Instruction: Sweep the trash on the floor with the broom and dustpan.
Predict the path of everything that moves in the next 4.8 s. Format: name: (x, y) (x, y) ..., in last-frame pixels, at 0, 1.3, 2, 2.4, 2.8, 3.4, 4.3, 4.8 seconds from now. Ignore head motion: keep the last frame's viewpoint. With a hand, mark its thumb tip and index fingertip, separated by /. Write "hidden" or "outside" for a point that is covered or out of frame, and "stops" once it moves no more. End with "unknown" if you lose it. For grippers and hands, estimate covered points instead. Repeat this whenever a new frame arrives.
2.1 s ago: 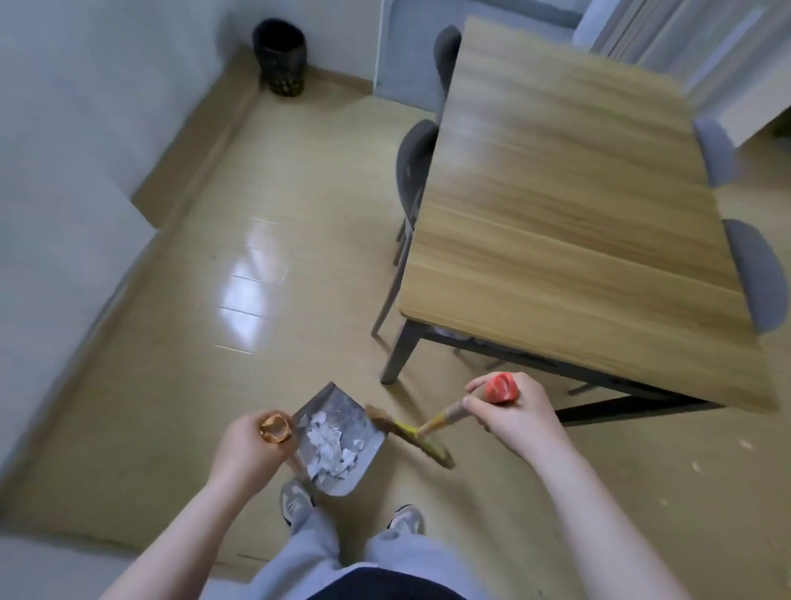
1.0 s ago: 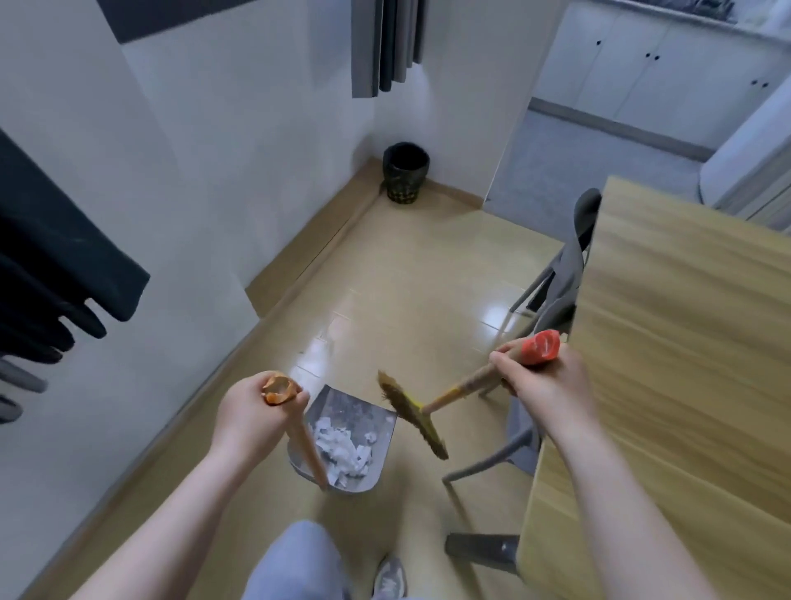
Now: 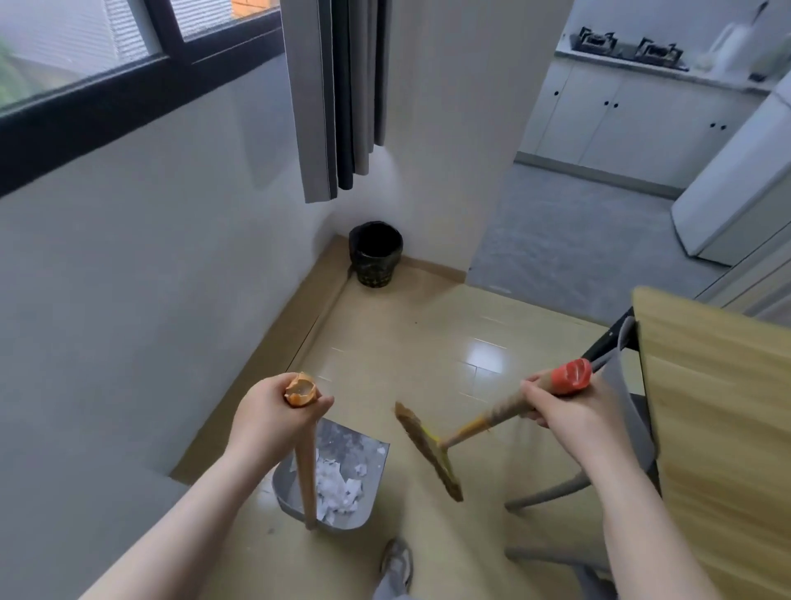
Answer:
gray dustpan with long wooden handle: (329, 474) (408, 147) (396, 102) (395, 106) (398, 135) (401, 148) (403, 136) (406, 132)
yellow broom with red-capped handle: (480, 427) (470, 155) (446, 107) (442, 117) (442, 128) (445, 141) (461, 140) (460, 138)
pile of white paper scraps: (334, 487) (410, 150) (398, 104) (397, 108) (396, 137) (400, 150) (400, 135) (404, 132)
left hand: (331, 394)/(315, 407) (400, 121)/(394, 123) (394, 78)/(387, 80) (397, 82)/(389, 84) (392, 132)/(385, 127) (389, 145)/(386, 145) (398, 121)/(397, 117) (401, 118)/(398, 113)
right hand: (526, 385)/(530, 395) (484, 124)/(490, 128) (458, 96)/(453, 88) (453, 108)/(451, 103) (449, 122)/(448, 120) (454, 138)/(454, 138) (467, 136)/(467, 138) (466, 134)/(466, 136)

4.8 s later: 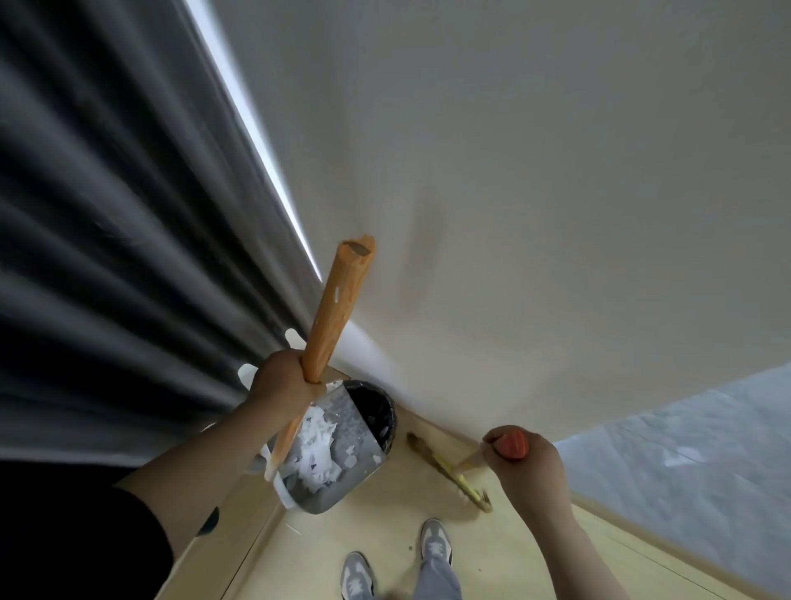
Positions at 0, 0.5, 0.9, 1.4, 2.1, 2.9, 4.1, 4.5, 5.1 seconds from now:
gray dustpan with long wooden handle: (321, 445) (316, 440) (329, 454) (367, 451) (342, 413) (340, 418) stops
yellow broom with red-capped handle: (470, 463) (464, 461) (469, 471) (499, 493) (498, 457) (494, 468) (510, 487) (516, 485) (525, 483)
pile of white paper scraps: (316, 448) (312, 443) (327, 448) (359, 453) (355, 406) (348, 406) (393, 428) stops
left hand: (324, 381)/(312, 377) (322, 389)/(313, 384) (360, 389)/(354, 379) (407, 401)/(400, 391) (439, 431)/(432, 425) (394, 452)/(383, 438) (373, 455)/(381, 450) (375, 455)/(376, 452) (387, 447)/(389, 443)
right hand: (489, 447)/(487, 456) (486, 450)/(480, 452) (490, 464)/(484, 465) (511, 492)/(507, 488) (517, 430)/(533, 462) (549, 442)/(542, 454) (562, 468)/(566, 504) unknown

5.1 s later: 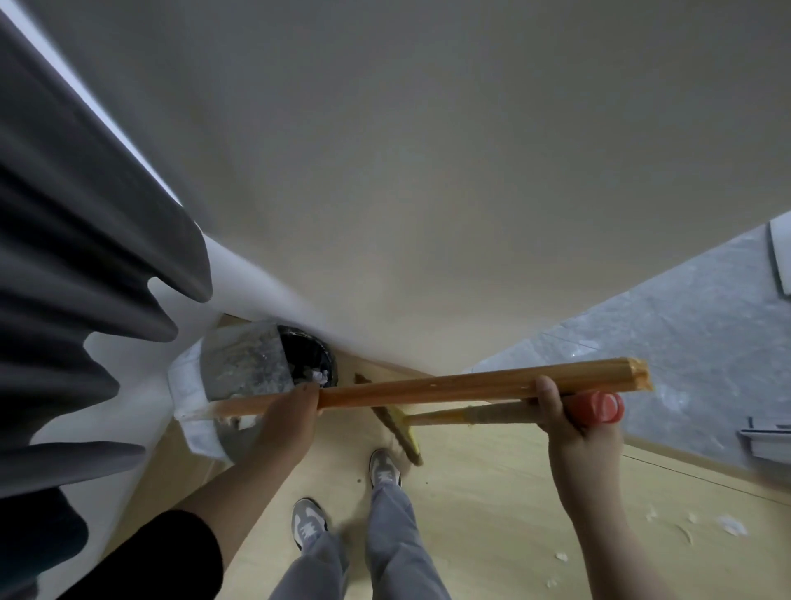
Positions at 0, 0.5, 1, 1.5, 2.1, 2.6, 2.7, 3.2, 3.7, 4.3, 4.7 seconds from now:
gray dustpan with long wooden handle: (235, 386) (242, 384) (247, 379) (258, 380) (264, 378) (258, 387) (263, 386) (239, 385) (216, 446) (191, 437) (191, 416)
yellow broom with red-capped handle: (467, 416) (496, 420) (506, 426) (524, 432) (535, 428) (529, 434) (528, 432) (487, 455) (386, 585) hidden hidden
left hand: (311, 401)/(313, 395) (335, 397)/(332, 389) (341, 395)/(340, 392) (345, 399)/(342, 393) (359, 399)/(356, 393) (352, 411)/(347, 401) (351, 405)/(346, 395) (276, 405)/(274, 404) (165, 424)/(168, 424) (151, 406)/(151, 409) (146, 393)/(142, 396)
right hand: (543, 380)/(539, 412) (577, 389)/(568, 416) (590, 398)/(584, 427) (607, 409)/(581, 430) (627, 405)/(601, 426) (617, 406)/(601, 440) (609, 398)/(597, 433) (532, 416)/(533, 427) (483, 431)/(473, 482) unknown

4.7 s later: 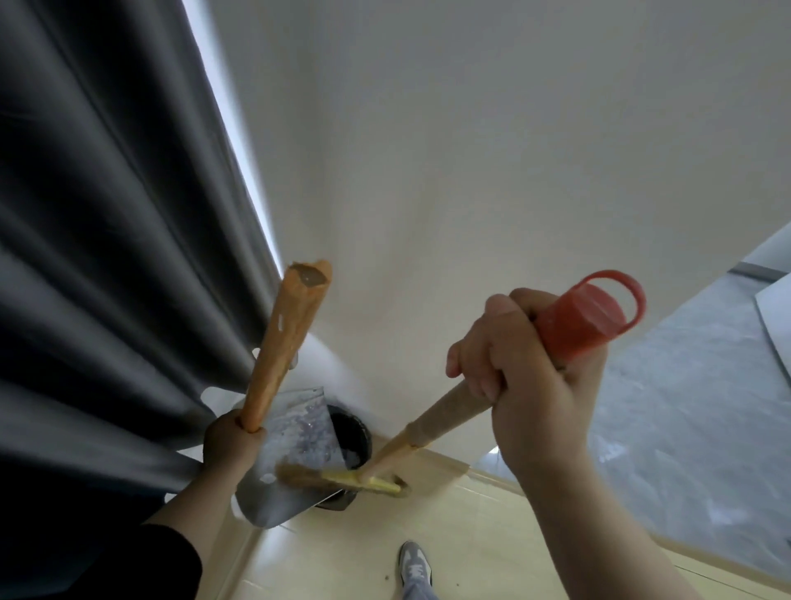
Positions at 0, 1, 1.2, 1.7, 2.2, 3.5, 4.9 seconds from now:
gray dustpan with long wooden handle: (289, 452) (267, 463) (270, 462) (255, 462) (253, 480) (251, 504) outside
yellow broom with red-capped handle: (420, 430) (336, 417) (301, 423) (338, 420) (370, 412) (375, 422) outside
left hand: (261, 430)/(259, 432) (237, 448)/(233, 450) (239, 449)/(234, 453) (219, 458)/(216, 469) (218, 464)/(209, 473) (209, 488)/(198, 488) (476, 581)/outside
right hand: (489, 313)/(509, 375) (382, 248)/(407, 324) (344, 234)/(365, 307) (410, 236)/(413, 299) (434, 244)/(445, 309) (408, 266)/(417, 326) outside

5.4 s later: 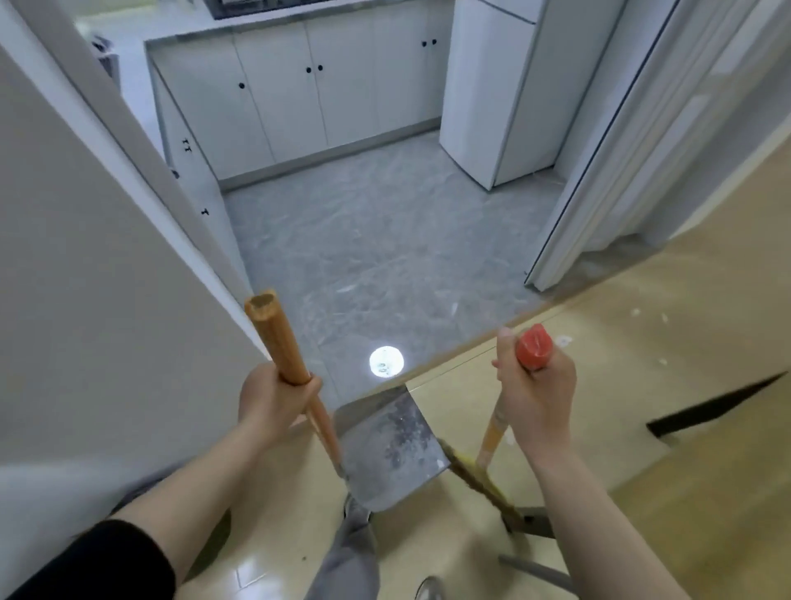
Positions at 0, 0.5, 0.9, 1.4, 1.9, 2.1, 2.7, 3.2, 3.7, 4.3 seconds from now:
gray dustpan with long wooden handle: (386, 448) (411, 363) (440, 365) (472, 366) (478, 344) (477, 342) (476, 349) (482, 349) (481, 343) (469, 332)
yellow broom with red-capped handle: (493, 439) (514, 370) (573, 391) (592, 412) (556, 411) (552, 409) (536, 377) (583, 373) (555, 352) (560, 343)
small bunch of white paper scraps: hidden (509, 425) (509, 425) (509, 425) (509, 425) (509, 425) (510, 404) (505, 401) (471, 406) (439, 410)
left hand: (317, 383)/(310, 400) (392, 337)/(383, 347) (427, 334)/(419, 336) (453, 347)/(447, 347) (448, 329)/(452, 328) (457, 321)/(454, 319) (467, 328)/(463, 329) (460, 338)/(451, 335) (464, 323)/(462, 321) (453, 317)/(447, 318)
right hand: (505, 327)/(512, 370) (576, 328)/(566, 355) (640, 362)/(625, 386) (654, 404)/(637, 427) (581, 416)/(573, 414) (577, 417)/(565, 414) (546, 386)/(544, 384) (621, 393)/(617, 388) (566, 359)/(559, 355) (589, 357)/(583, 351)

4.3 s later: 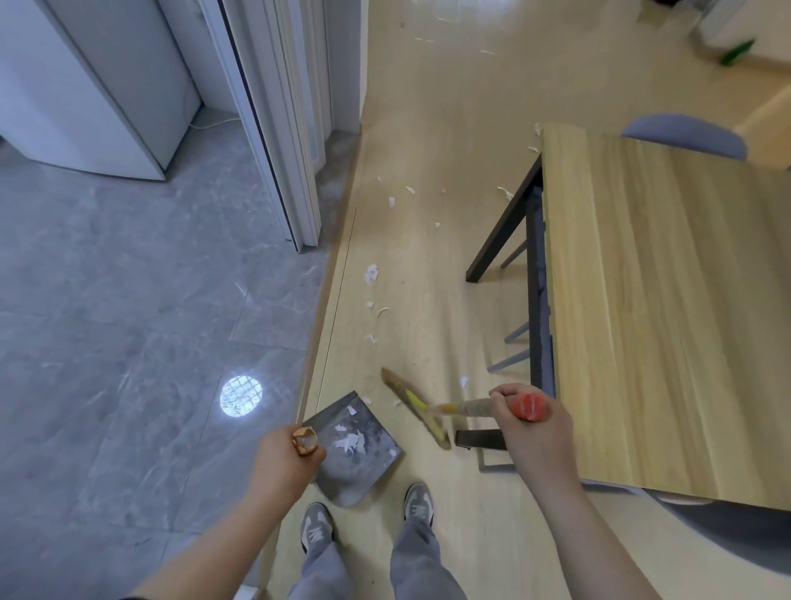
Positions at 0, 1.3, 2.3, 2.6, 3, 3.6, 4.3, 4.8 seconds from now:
gray dustpan with long wooden handle: (350, 448) (350, 430) (395, 347) (390, 346) (374, 339) (290, 338) (250, 375) (238, 385)
yellow broom with red-capped handle: (460, 408) (495, 439) (513, 390) (489, 377) (472, 367) (385, 411) (281, 493) (245, 491)
small bunch of white paper scraps: (351, 440) (351, 419) (375, 384) (375, 384) (369, 379) (346, 385) (316, 406) (316, 405)
left hand: (318, 453)/(313, 462) (322, 407)/(315, 414) (370, 327)/(364, 328) (372, 325)/(365, 326) (353, 326)/(347, 328) (273, 300)/(268, 301) (256, 352)/(248, 347) (247, 350)/(235, 342)
right hand: (495, 398)/(488, 400) (553, 439)/(548, 436) (569, 400)/(570, 395) (514, 379)/(512, 375) (524, 370)/(521, 369) (415, 441)/(406, 434) (295, 512)/(285, 504) (269, 569)/(264, 563)

